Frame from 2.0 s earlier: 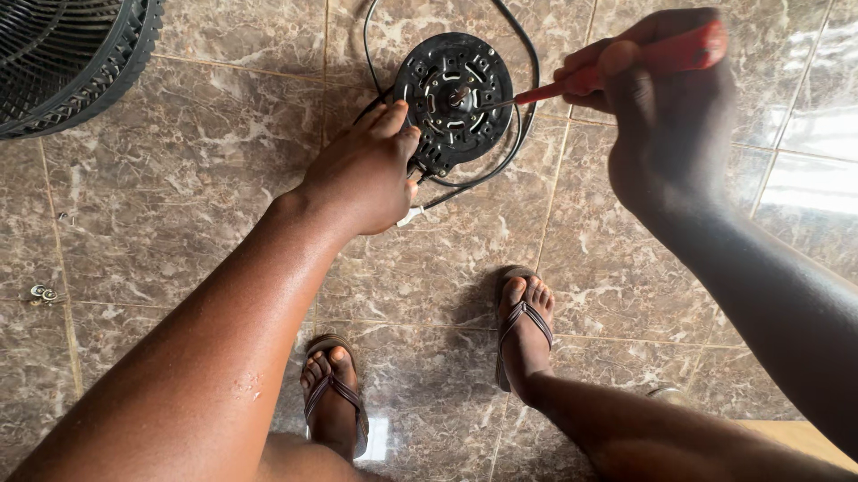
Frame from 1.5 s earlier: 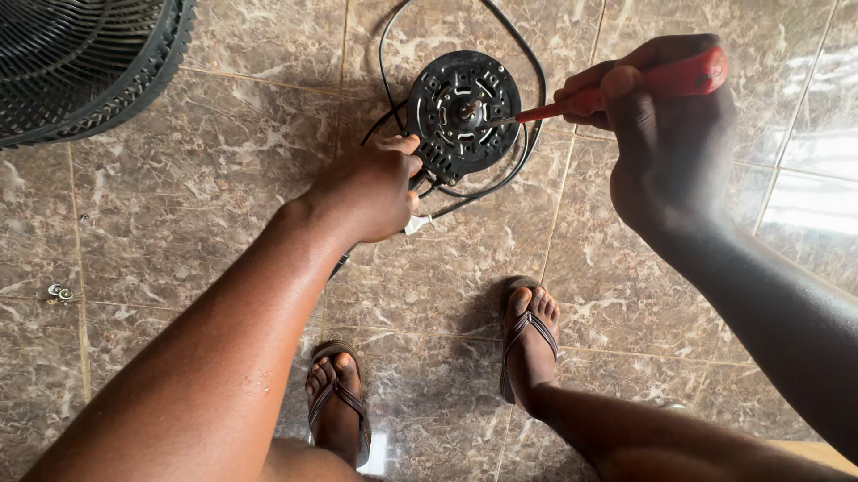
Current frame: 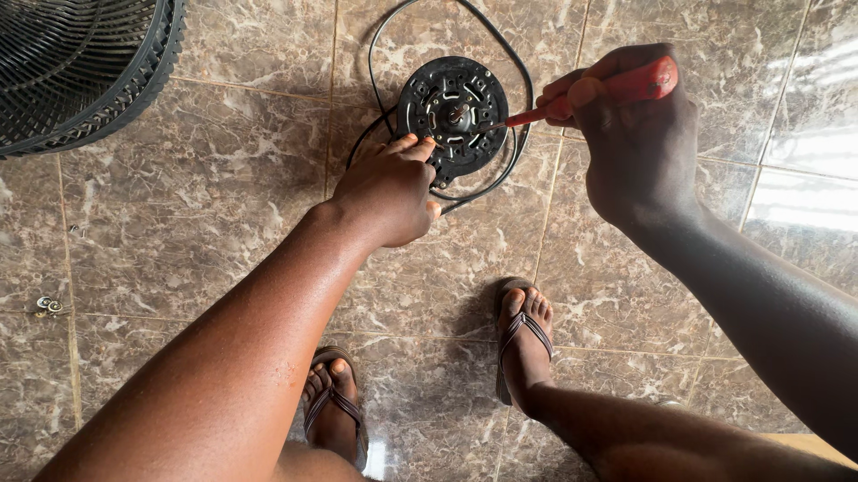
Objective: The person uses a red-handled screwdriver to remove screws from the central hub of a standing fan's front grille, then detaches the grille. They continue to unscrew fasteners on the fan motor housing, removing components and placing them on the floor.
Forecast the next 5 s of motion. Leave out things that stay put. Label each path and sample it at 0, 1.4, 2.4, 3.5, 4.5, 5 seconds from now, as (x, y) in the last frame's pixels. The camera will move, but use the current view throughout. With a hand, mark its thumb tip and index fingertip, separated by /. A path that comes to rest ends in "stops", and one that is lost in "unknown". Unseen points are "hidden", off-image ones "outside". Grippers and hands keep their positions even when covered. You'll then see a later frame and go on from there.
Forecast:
red-handled screwdriver: (563, 107) (548, 108) (531, 115) (523, 137) (545, 118) (528, 115)
left hand: (435, 209)/(423, 179) (436, 199)/(424, 171) (438, 198)/(428, 168) (440, 194)/(424, 165) (447, 204)/(433, 161) (447, 205)/(433, 163)
right hand: (580, 89)/(597, 80) (570, 62)/(584, 61) (540, 65)/(549, 66) (528, 105)/(530, 97) (542, 105)/(553, 81) (535, 106)/(541, 71)

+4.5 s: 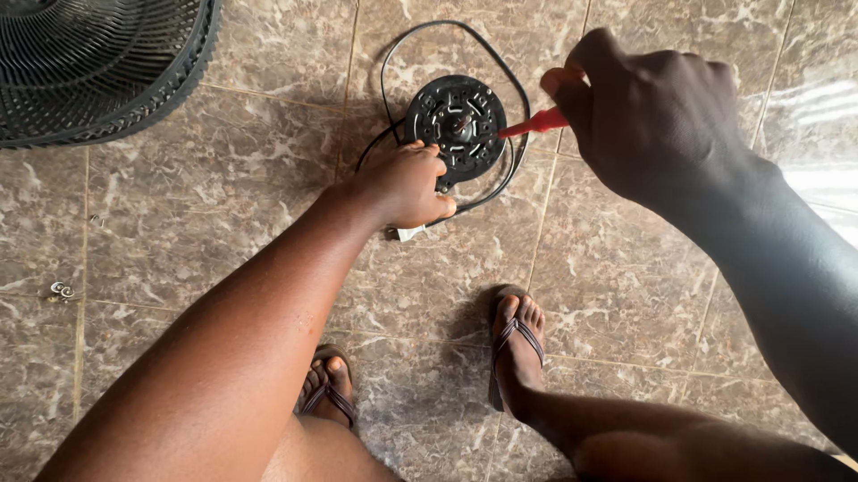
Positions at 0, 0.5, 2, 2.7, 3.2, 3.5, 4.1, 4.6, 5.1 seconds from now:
red-handled screwdriver: (543, 120) (528, 117) (543, 135) (546, 128) (546, 129) (544, 131) (581, 104) (596, 103) (636, 110)
left hand: (451, 207)/(438, 170) (451, 209)/(438, 172) (451, 181)/(433, 173) (454, 180)/(429, 169) (452, 181)/(428, 174) (446, 174)/(431, 169) (439, 144)/(434, 165) (434, 166)/(429, 161) (478, 158)/(468, 160)
right hand: (540, 109)/(549, 89) (534, 109)/(539, 80) (556, 120)/(573, 87) (558, 127)/(559, 92) (551, 131)/(565, 102) (564, 115)/(583, 110) (617, 85)/(636, 76) (633, 86)/(653, 71) (681, 90)/(696, 80)

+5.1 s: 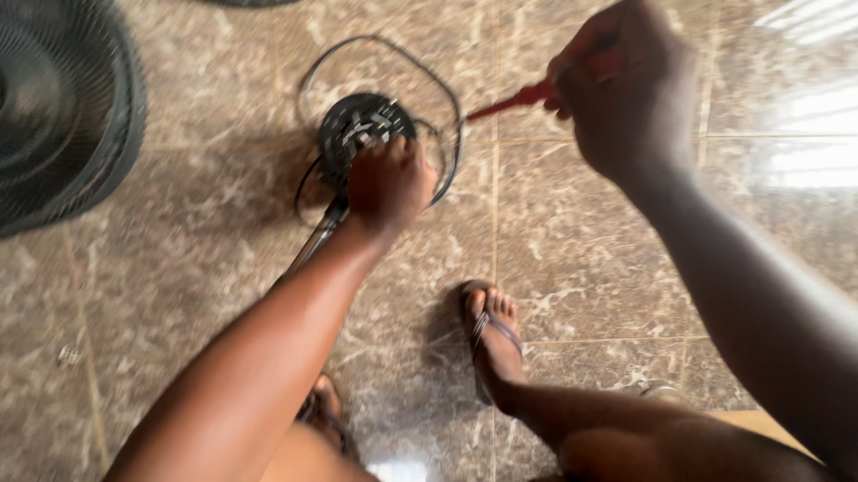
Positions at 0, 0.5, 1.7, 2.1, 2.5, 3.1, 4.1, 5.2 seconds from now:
red-handled screwdriver: (531, 94) (637, 176) (655, 177) (553, 168) (418, 196) (401, 194) (382, 186) (380, 177)
small metal screw: hidden (526, 219) hidden hidden hidden (550, 248) stops
left hand: (416, 160)/(407, 163) (526, 221)/(521, 224) (534, 228)/(540, 224) (459, 217)/(461, 215) (373, 216)/(348, 179) (378, 206)/(342, 170) (372, 191)/(353, 157) (365, 182)/(353, 149)
right hand: (571, 64)/(583, 51) (676, 143)/(686, 143) (711, 159)/(720, 156) (597, 119)/(616, 115) (426, 149)/(435, 146) (420, 168)/(428, 166) (396, 157)/(399, 160) (396, 151)/(397, 157)

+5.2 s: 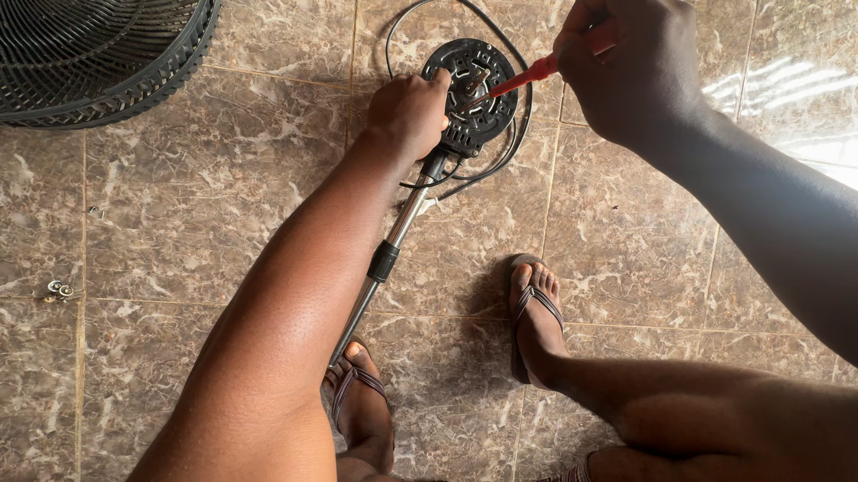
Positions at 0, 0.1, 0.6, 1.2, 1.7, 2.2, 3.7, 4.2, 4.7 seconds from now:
red-handled screwdriver: (542, 68) (542, 67) (544, 65) (542, 63) (545, 60) (545, 62) (547, 61) (527, 74) (524, 73)
left hand: (441, 118)/(434, 83) (441, 118)/(433, 84) (438, 115)/(433, 81) (429, 112)/(434, 75) (433, 114)/(432, 79) (429, 110)/(433, 78) (424, 107)/(436, 73) (427, 111)/(437, 77) (426, 116)/(436, 76)
right hand: (571, 40)/(575, 44) (573, 41)/(579, 44) (578, 33)/(578, 41) (572, 27)/(574, 39) (577, 23)/(578, 40) (576, 26)/(581, 36) (580, 26)/(584, 38) (539, 44)/(548, 45) (535, 40)/(546, 35)

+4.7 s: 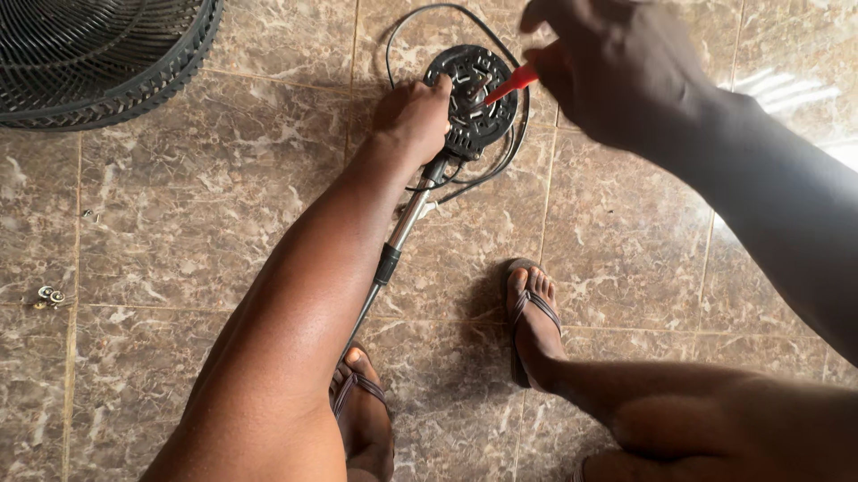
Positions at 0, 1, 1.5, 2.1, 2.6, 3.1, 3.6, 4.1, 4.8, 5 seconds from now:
red-handled screwdriver: (523, 76) (534, 88) (527, 76) (515, 68) (555, 72) (617, 27) (588, 60) (581, 65) (547, 76) (535, 84)
left hand: (426, 121)/(434, 82) (425, 124)/(434, 103) (440, 133)/(440, 119) (436, 129)/(444, 123) (441, 123)/(447, 127) (439, 124)/(434, 130) (440, 131)/(422, 132) (435, 128)/(419, 124) (430, 133)/(411, 128) (431, 124)/(416, 126)
right hand: (533, 44)/(543, 38) (544, 60)/(553, 44) (531, 70)/(542, 43) (513, 60)/(515, 40) (579, 66)/(578, 55) (664, 1)/(651, 4) (639, 55)/(634, 44) (629, 63)/(627, 53) (589, 78)/(587, 68) (579, 79)/(575, 75)

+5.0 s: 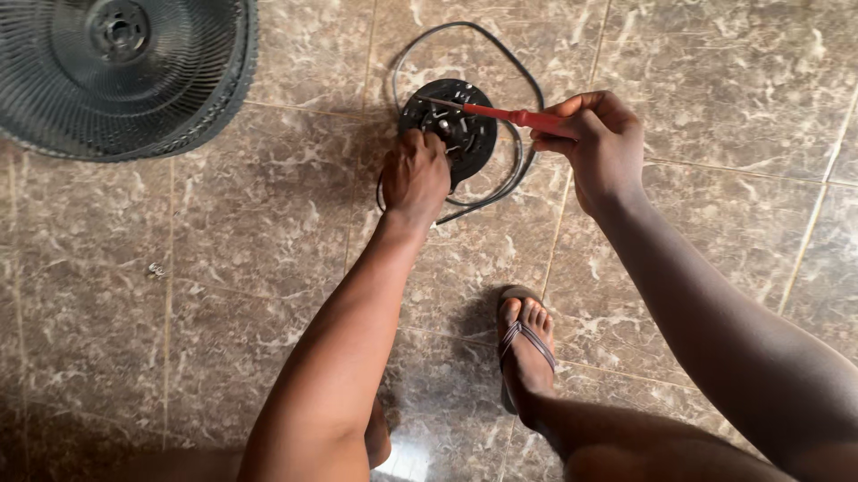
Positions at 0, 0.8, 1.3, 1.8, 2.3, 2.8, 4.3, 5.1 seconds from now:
red-handled screwdriver: (519, 118) (532, 114) (538, 114) (538, 115) (543, 114) (627, 100) (698, 163) (589, 96)
small metal screw: hidden hidden hidden hidden (453, 131) hidden hidden (654, 237)
left hand: (436, 146)/(425, 146) (450, 147)/(434, 155) (442, 151)/(453, 139) (438, 152)/(433, 144) (440, 151)/(442, 151) (531, 186)/(526, 182) (631, 190)/(630, 186) (478, 118)/(470, 129)
right hand: (573, 111)/(566, 108) (580, 121)/(576, 114) (585, 119)/(581, 112) (587, 123)/(585, 116) (591, 121)/(588, 115) (694, 112)/(683, 112) (742, 154)/(747, 151) (638, 89)/(648, 75)

